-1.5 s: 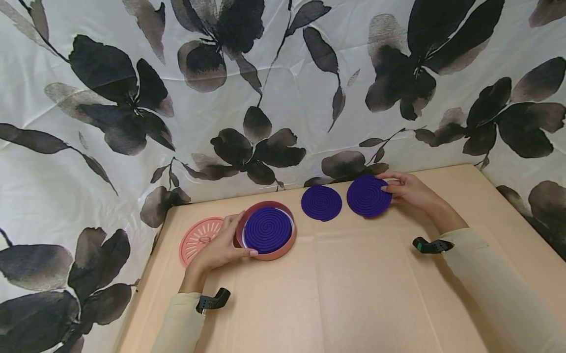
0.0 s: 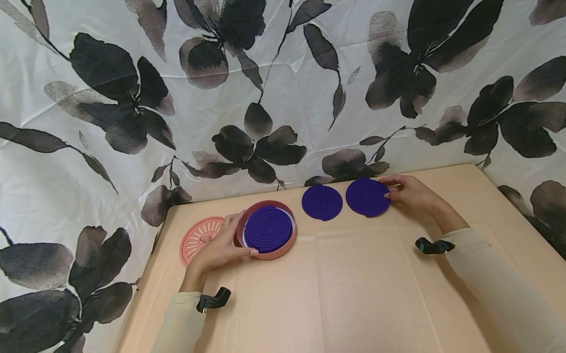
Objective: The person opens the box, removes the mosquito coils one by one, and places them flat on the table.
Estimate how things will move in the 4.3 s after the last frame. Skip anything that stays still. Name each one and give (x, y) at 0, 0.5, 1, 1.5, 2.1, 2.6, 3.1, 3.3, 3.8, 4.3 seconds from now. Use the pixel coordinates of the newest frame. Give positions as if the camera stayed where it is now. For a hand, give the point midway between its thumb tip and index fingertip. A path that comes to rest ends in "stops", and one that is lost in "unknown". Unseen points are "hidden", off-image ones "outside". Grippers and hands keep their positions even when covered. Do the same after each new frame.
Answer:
purple mosquito coil: (368, 197) (367, 202) (358, 207) stops
left hand: (250, 231) (249, 233) (249, 233) (249, 232) (250, 233) (246, 239) (244, 231) (245, 229) (246, 229) (237, 236)
right hand: (383, 189) (386, 191) (385, 190) (372, 188) (354, 192) (339, 203) (320, 201) (314, 201) (298, 205) (277, 222)

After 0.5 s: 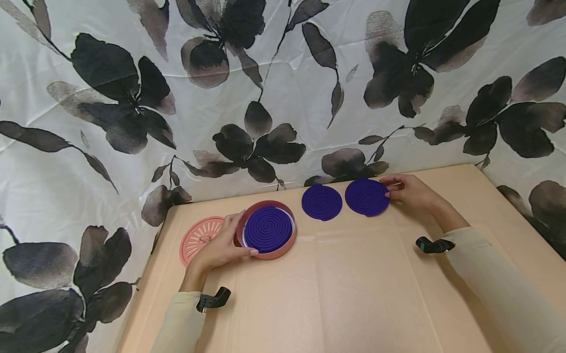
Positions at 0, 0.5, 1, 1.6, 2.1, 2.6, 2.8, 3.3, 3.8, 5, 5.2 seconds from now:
purple mosquito coil: (367, 197) (357, 202) stops
left hand: (250, 231) (250, 231) (250, 230) (251, 231) (247, 237) (245, 229) (246, 227) (247, 227) (238, 234) stops
right hand: (384, 188) (383, 187) (371, 185) (353, 189) (338, 200) (319, 199) (314, 199) (298, 202) (278, 219) (253, 222) (248, 223)

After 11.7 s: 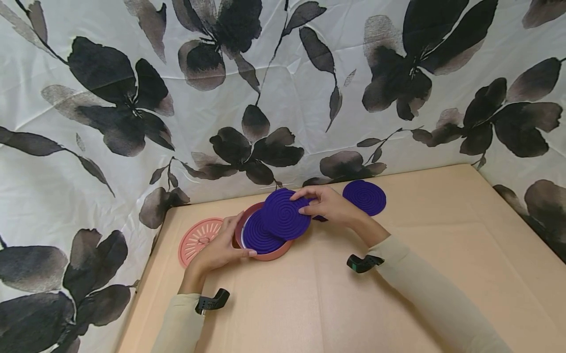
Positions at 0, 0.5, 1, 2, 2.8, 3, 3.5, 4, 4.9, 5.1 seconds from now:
purple mosquito coil: (287, 214) (298, 210) (315, 207) (347, 200) (374, 192) (379, 190) (395, 188) (407, 187) (413, 189) (412, 189)
right hand: (294, 207) (306, 203) (323, 200) (357, 188) (385, 180) (391, 178) (404, 176) (417, 176) (425, 181) (426, 181)

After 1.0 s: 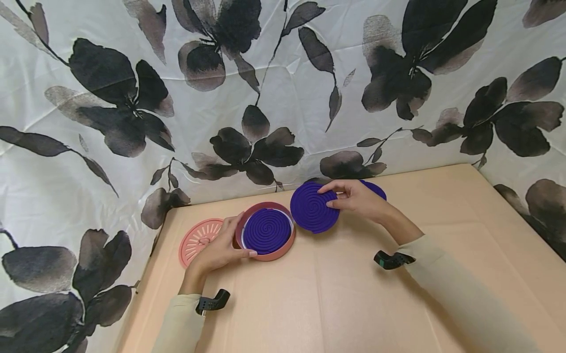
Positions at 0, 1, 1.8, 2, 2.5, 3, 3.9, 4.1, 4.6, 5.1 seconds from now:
purple mosquito coil: (315, 207) (348, 200) (374, 192) (379, 190) (395, 188) (407, 187) (414, 189) stops
right hand: (323, 200) (358, 188) (385, 180) (391, 178) (404, 176) (417, 176) (425, 181) stops

